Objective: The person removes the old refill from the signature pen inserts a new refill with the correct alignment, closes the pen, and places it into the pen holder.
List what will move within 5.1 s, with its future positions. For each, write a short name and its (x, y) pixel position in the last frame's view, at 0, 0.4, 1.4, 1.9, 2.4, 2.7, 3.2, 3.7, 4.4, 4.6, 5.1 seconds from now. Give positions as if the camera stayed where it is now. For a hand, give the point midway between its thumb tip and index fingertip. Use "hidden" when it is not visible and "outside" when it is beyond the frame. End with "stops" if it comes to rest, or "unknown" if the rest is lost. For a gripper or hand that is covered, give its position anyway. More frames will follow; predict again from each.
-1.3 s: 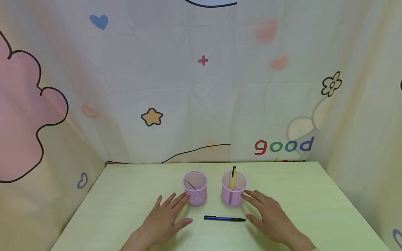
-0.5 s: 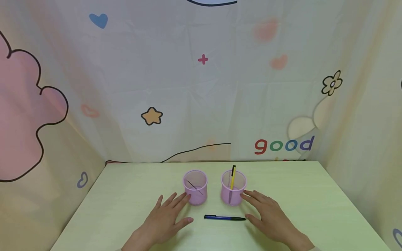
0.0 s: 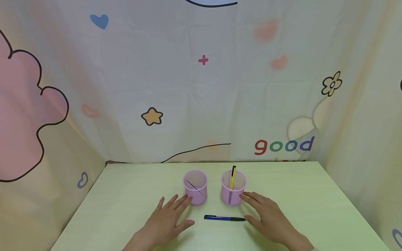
right hand: (242, 200) (241, 201) (239, 205) (238, 208) (237, 209) (238, 210) (239, 213) (238, 213) stops

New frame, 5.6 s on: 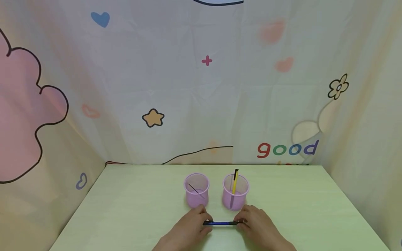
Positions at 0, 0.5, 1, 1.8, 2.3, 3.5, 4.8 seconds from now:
blue pen with black grip: (224, 224) (223, 219) (221, 215) (218, 214) (216, 212) (217, 209) (217, 208)
left hand: (214, 219) (213, 214) (212, 210) (211, 210) (210, 208) stops
right hand: (236, 218) (234, 214) (231, 211) (229, 209) (230, 207) (234, 205) (235, 204)

